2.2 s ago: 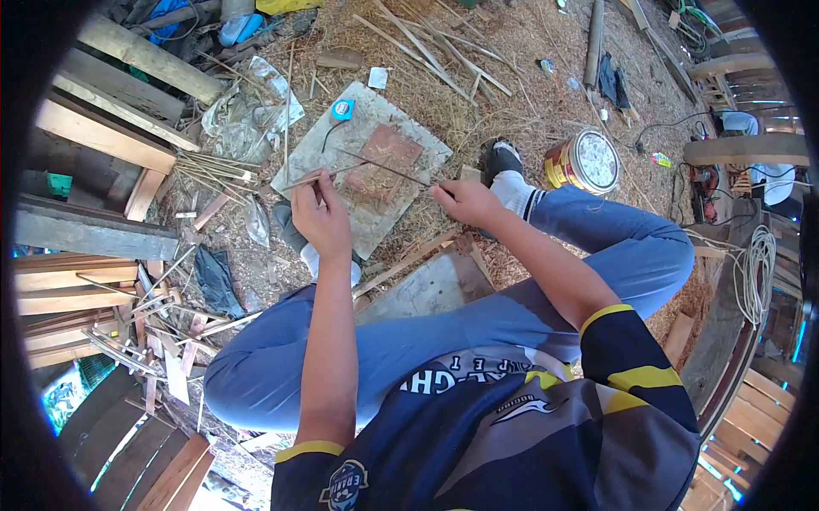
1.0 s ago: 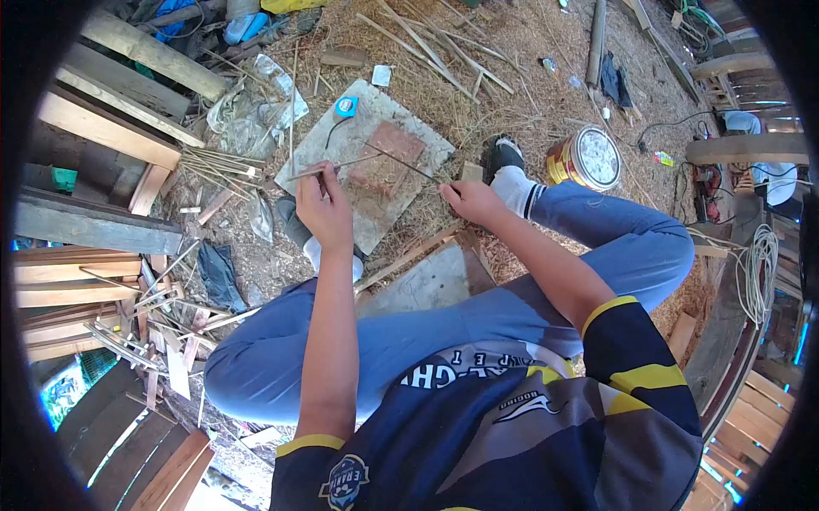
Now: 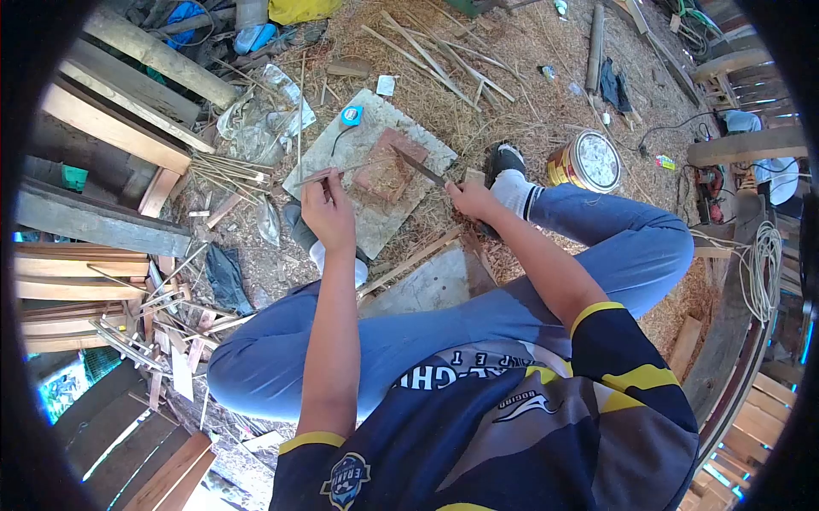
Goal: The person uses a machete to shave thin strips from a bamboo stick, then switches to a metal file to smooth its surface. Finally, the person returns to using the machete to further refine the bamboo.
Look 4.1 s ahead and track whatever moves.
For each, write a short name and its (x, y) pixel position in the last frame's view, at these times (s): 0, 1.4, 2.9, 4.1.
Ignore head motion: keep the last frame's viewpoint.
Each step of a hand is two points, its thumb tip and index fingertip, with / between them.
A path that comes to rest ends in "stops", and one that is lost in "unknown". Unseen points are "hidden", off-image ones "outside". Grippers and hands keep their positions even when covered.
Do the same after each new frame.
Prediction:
machete with black handle: (430, 174) (390, 175) (424, 170) (399, 172)
right hand: (448, 186)/(458, 205) (414, 192)/(427, 205) (442, 185)/(456, 196) (421, 188)/(436, 199)

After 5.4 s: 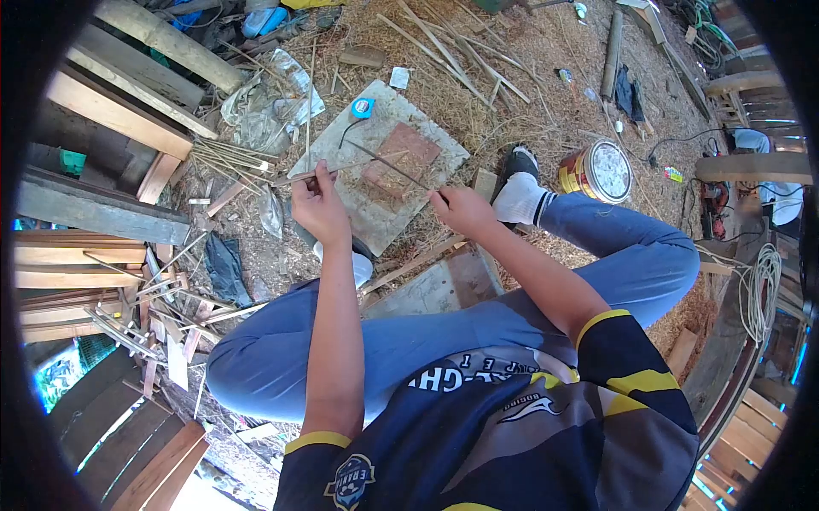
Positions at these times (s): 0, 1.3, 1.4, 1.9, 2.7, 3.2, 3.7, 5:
machete with black handle: (404, 175) (392, 175) (416, 177) (432, 169) (424, 173) (415, 174) (434, 172) (439, 176)
right hand: (432, 193)/(445, 204) (423, 193)/(438, 204) (435, 190)/(446, 201) (449, 185)/(459, 197) (444, 190)/(451, 200) stops

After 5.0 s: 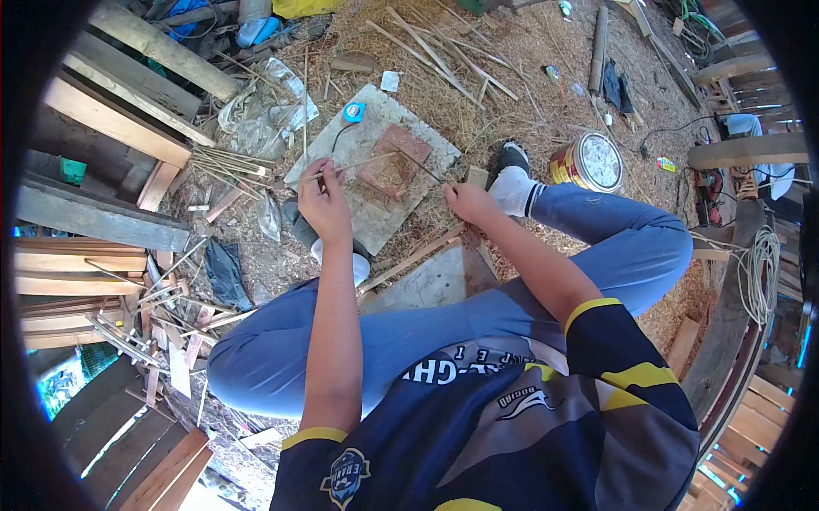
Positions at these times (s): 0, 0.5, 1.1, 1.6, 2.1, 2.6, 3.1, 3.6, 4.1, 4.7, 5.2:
machete with black handle: (430, 172) (412, 172) (412, 175) (423, 173) (431, 173) (428, 170) (421, 169) (431, 170) (431, 170) (431, 170) (417, 170)
left hand: (329, 164)/(328, 160) (340, 163)/(340, 158) (339, 165)/(336, 160) (340, 165)/(340, 157) (346, 163)/(345, 156) (346, 163)/(347, 158) (335, 165)/(335, 160) (333, 162)/(332, 157) (333, 162)/(332, 156) (336, 162)/(335, 156) (340, 165)/(338, 158)

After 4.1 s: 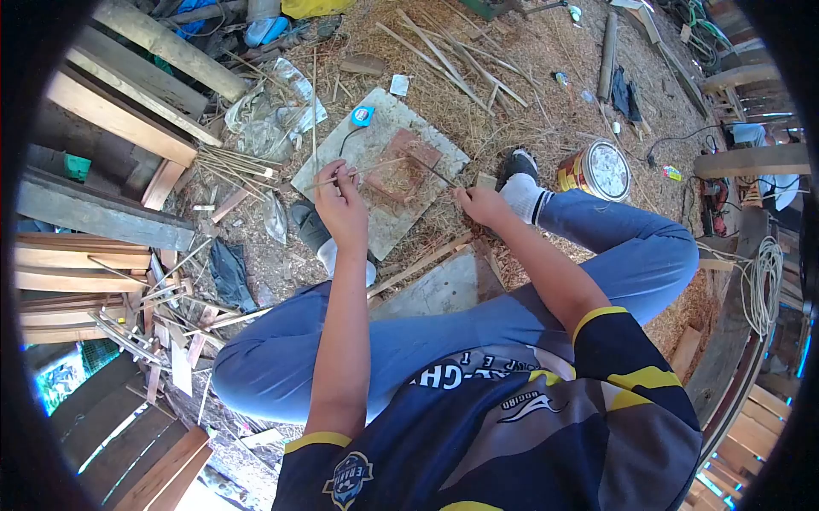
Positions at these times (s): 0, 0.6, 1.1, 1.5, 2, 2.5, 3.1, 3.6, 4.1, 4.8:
machete with black handle: (440, 176) (440, 177) (427, 177) (443, 170) (482, 111) (509, 93) (529, 86) (644, 102) (657, 97) (622, 106)
thin bamboo stick: (358, 172) (361, 171) (361, 174) (346, 173) (358, 167) (408, 163) (418, 175) (542, 150) (622, 129) (634, 112)
left hand: (343, 169)/(343, 162) (347, 168)/(345, 162) (350, 171)/(348, 164) (318, 172)/(321, 168) (298, 175)/(305, 170) (345, 172)/(349, 195) (419, 184)/(421, 187) (556, 134)/(557, 148) (625, 128)/(624, 144) (625, 119)/(623, 139)
right hand: (454, 193)/(464, 201) (456, 194)/(467, 202) (447, 194)/(454, 202) (455, 182)/(468, 195) (469, 133)/(475, 152) (484, 118)/(490, 131) (530, 125)/(540, 139) (678, 154)/(699, 147) (680, 154)/(684, 159) (660, 136)/(660, 146)

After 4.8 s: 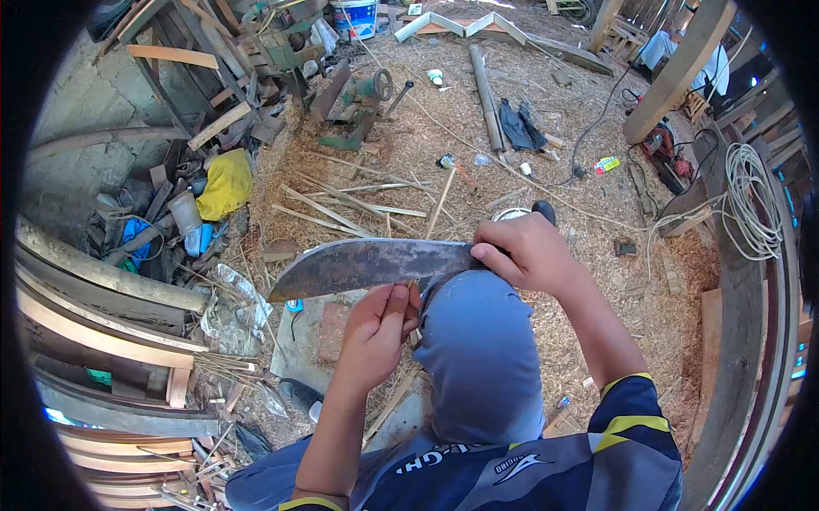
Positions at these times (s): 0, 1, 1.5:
thin bamboo stick: (418, 262) (399, 309) (397, 324)
left hand: (403, 286)/(416, 303) (385, 338)/(397, 347) (384, 352)/(395, 364)
right hand: (470, 254)/(489, 252) (472, 250)/(490, 252) (489, 249)/(500, 251)

